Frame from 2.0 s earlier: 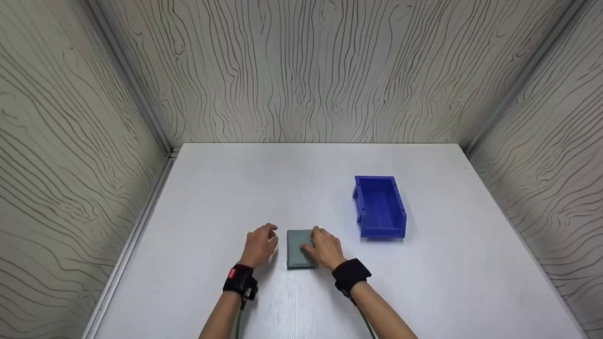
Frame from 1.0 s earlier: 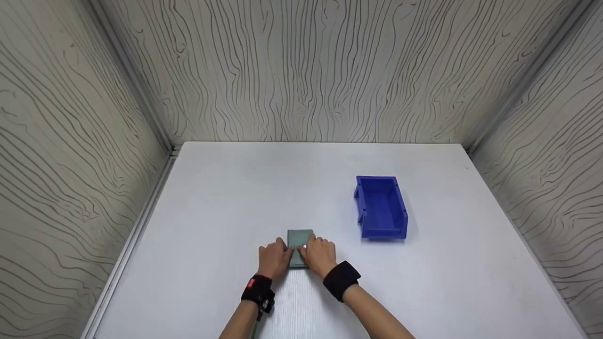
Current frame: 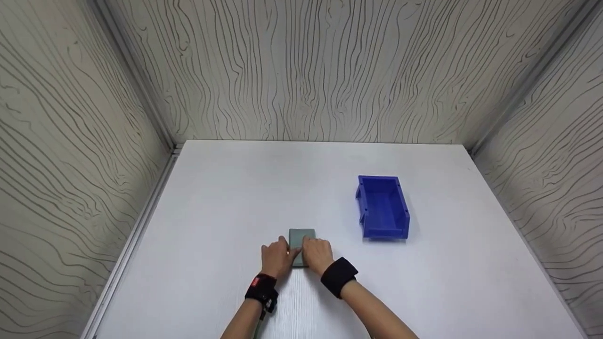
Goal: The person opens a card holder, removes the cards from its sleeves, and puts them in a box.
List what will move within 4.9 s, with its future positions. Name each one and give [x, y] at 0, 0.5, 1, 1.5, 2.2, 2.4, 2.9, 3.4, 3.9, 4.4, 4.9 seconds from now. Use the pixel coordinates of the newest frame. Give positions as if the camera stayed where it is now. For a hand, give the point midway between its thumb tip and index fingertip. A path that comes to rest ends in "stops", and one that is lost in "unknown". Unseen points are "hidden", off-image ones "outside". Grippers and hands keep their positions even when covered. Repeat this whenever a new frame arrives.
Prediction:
green card holder: [301, 247] [302, 247] [302, 247] [303, 248] [303, 245] [302, 247] [293, 248] [288, 249] stops
left hand: [301, 258] [301, 258] [301, 259] [308, 256] [318, 264] [312, 259] [279, 255] [267, 259] [290, 250] [298, 258] [304, 261]
right hand: [315, 254] [320, 252] [341, 255] [343, 257] [340, 257] [340, 258] [341, 252] [331, 246] [318, 252] [321, 257] [322, 261]

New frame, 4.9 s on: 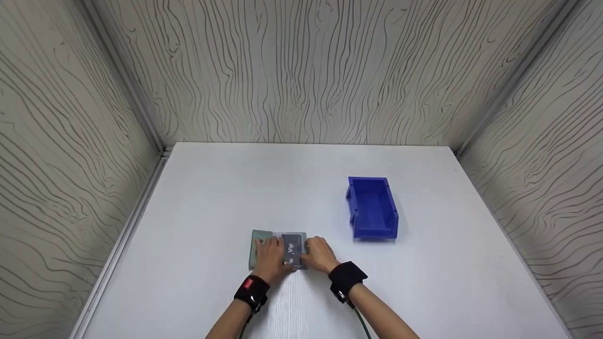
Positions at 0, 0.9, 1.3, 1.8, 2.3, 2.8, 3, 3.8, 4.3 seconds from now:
black VIP card: [292, 250] [292, 250] [292, 250] [291, 246] [287, 248] [288, 249] [288, 248] [281, 248] [263, 243]
left hand: [295, 262] [296, 262] [296, 262] [295, 260] [283, 253] [285, 253] [285, 253] [279, 253] [263, 248]
right hand: [313, 261] [309, 247] [308, 247] [305, 244] [300, 259] stops

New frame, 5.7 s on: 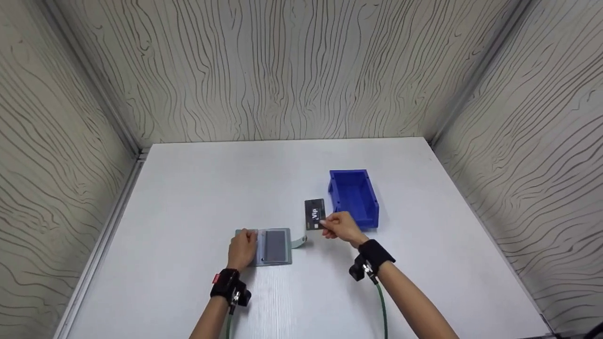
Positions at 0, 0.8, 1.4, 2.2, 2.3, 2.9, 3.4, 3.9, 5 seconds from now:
black VIP card: [315, 214] [350, 201] [346, 205] stops
left hand: [262, 244] [251, 249] [248, 249] [258, 246] [259, 244] [257, 240] [259, 237] [264, 241] [279, 252]
right hand: [329, 233] [360, 215] [356, 216] [334, 212] [324, 220] [292, 242] stops

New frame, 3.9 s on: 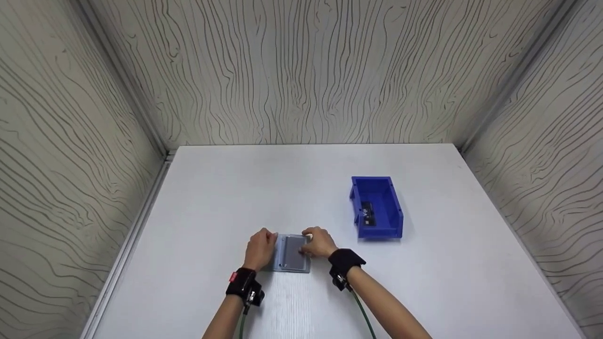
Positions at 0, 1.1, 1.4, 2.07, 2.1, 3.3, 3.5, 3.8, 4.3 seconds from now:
black VIP card: [295, 252] [295, 252] [295, 252] [295, 252] [295, 252] [288, 247] stops
left hand: [282, 246] [297, 258] [297, 261] [297, 261] [297, 261] [300, 258] [301, 256] [300, 258] [295, 256]
right hand: [309, 250] [311, 250] [310, 250] [311, 250] [311, 250] [298, 246] stops

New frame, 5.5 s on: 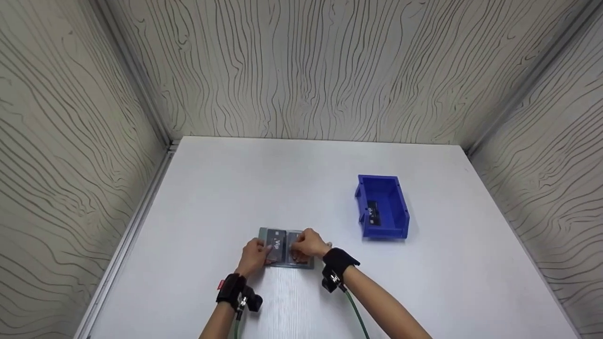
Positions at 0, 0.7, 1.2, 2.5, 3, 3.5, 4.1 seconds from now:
black VIP card: [276, 246] [277, 245] [288, 244] [388, 201] [374, 213] stops
left hand: [277, 254] [276, 253] [272, 254] [288, 245] [277, 247] stops
right hand: [300, 257] [292, 262] [304, 259] [401, 218] [387, 225] [389, 226] [390, 210]

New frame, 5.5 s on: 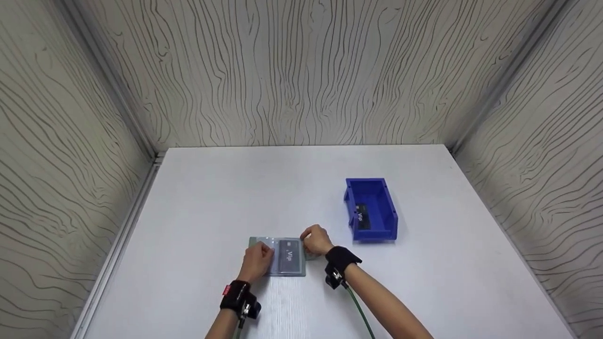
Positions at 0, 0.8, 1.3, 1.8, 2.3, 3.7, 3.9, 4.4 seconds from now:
black VIP card: [289, 255] [288, 256] [285, 255] [277, 255] [268, 255] [267, 255] [268, 254] [275, 254]
left hand: [278, 260] [283, 262] [288, 260] [286, 263] [270, 261] [265, 261] stops
right hand: [312, 249] [305, 248] [299, 255] [291, 249] [294, 250] [284, 269] [285, 269] [290, 267]

